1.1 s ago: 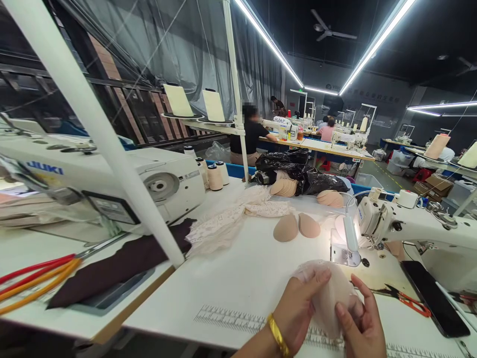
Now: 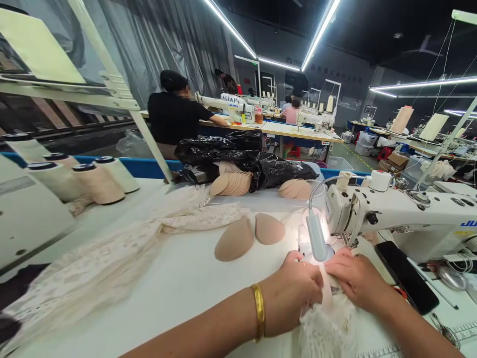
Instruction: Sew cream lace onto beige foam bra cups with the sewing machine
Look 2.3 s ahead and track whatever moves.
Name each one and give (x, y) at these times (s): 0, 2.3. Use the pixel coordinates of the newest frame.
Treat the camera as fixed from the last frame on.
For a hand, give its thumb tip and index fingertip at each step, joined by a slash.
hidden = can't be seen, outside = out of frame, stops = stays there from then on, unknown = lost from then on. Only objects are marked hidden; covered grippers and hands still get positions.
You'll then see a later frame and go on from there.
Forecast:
lace-covered beige bra cup: (328, 303) (321, 274)
left hand: (305, 309)/(310, 319) (297, 279)/(310, 276)
right hand: (336, 270)/(324, 277) (348, 256)/(338, 258)

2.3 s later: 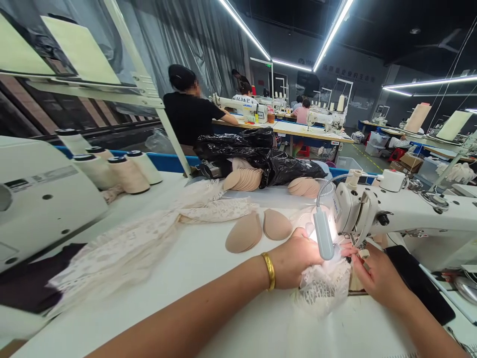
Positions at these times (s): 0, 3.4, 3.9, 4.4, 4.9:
lace-covered beige bra cup: (326, 273) (326, 259) (327, 259) (328, 259) (328, 266)
right hand: (354, 257)/(345, 258) (349, 261)/(340, 263) (351, 255)/(344, 255) (351, 255)/(344, 253) (345, 277)/(337, 285)

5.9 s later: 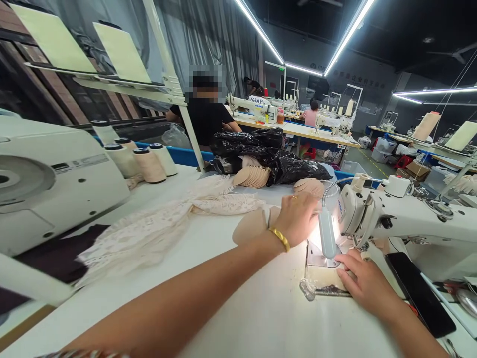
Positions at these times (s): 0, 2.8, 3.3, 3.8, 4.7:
cream lace piece: hidden hidden hidden (265, 284) (291, 282)
pile of cream lace pieces: (153, 229) (188, 211) (172, 218) (137, 233) (137, 233)
orange thread snips: hidden (399, 320) (399, 320) (376, 302) (371, 290)
left hand: (314, 215)/(314, 216) (206, 208)/(202, 200) unknown

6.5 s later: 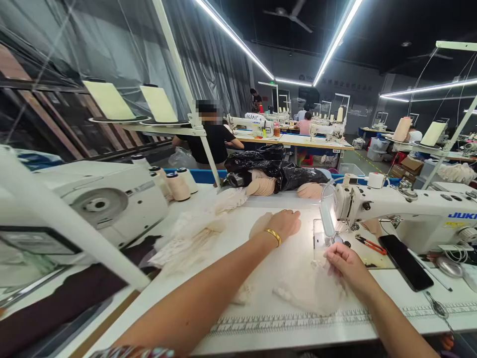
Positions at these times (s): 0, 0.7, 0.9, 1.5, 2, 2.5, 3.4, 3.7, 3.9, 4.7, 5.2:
beige foam bra cup: (295, 225) (306, 285) (319, 295) (310, 236) (325, 255) (327, 255) (328, 253) (328, 254) (328, 254) (322, 256) (321, 291)
cream lace piece: (313, 283) (323, 281) (323, 290) (311, 233) (324, 260) (324, 261) (324, 264) (325, 265) (325, 265) (321, 260) (320, 277)
left hand: (300, 224)/(299, 217) (300, 284)/(301, 284) (302, 297)/(318, 280) (296, 245)/(297, 253) (312, 260)/(311, 265) (317, 257)/(319, 266) (324, 251)/(325, 249) (323, 251)/(322, 249) (322, 249)/(322, 249) (314, 256)/(327, 253) (319, 280)/(326, 280)
right hand: (326, 251)/(328, 261) (336, 248)/(330, 263) (328, 266)/(330, 270) (332, 254)/(322, 259) (342, 256)/(331, 262) (346, 260)/(333, 264) (342, 253)/(332, 253) (343, 254)/(332, 254) (344, 256)/(333, 257) (330, 256)/(327, 244) (330, 300)/(328, 285)

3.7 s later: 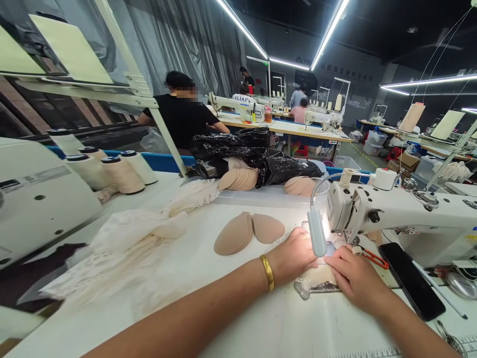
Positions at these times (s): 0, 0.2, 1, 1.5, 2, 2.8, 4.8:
beige foam bra cup: (319, 268) (319, 270) (311, 276) (309, 335) (305, 353) (318, 330) (327, 282)
cream lace piece: (315, 278) (315, 279) (310, 279) (304, 312) (303, 350) (315, 333) (331, 308)
left hand: (314, 263)/(312, 261) (312, 260)/(312, 262) (301, 275)/(318, 272) (304, 333)/(315, 319) outside/(310, 308) (298, 305)/(293, 306) (294, 304)/(314, 316)
right hand: (337, 268)/(324, 268) (339, 270)/(326, 271) (322, 276)/(319, 257) (319, 347)/(317, 318) (354, 319)/(333, 283) (332, 335)/(347, 278) (342, 270)/(326, 278)

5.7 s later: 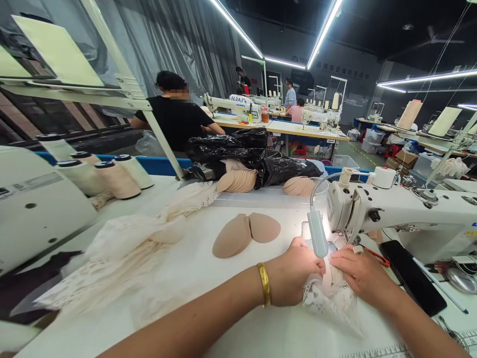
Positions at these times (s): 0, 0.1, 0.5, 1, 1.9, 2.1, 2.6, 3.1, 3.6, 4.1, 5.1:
beige foam bra cup: (328, 276) (328, 277) (327, 272) (324, 259) (315, 258) (321, 264) (329, 264) (326, 259) stops
cream lace piece: (332, 295) (332, 294) (329, 285) (328, 272) (317, 263) (321, 271) (330, 271) (327, 265) (326, 262) stops
right hand: (344, 266)/(327, 268) (344, 265)/(327, 268) (347, 269)/(335, 277) (354, 256)/(338, 252) (332, 267)/(323, 270) (344, 260)/(334, 267) (351, 266)/(336, 272) (339, 262)/(333, 268) (338, 264)/(329, 260) (345, 254)/(340, 251) (345, 258)/(339, 252)

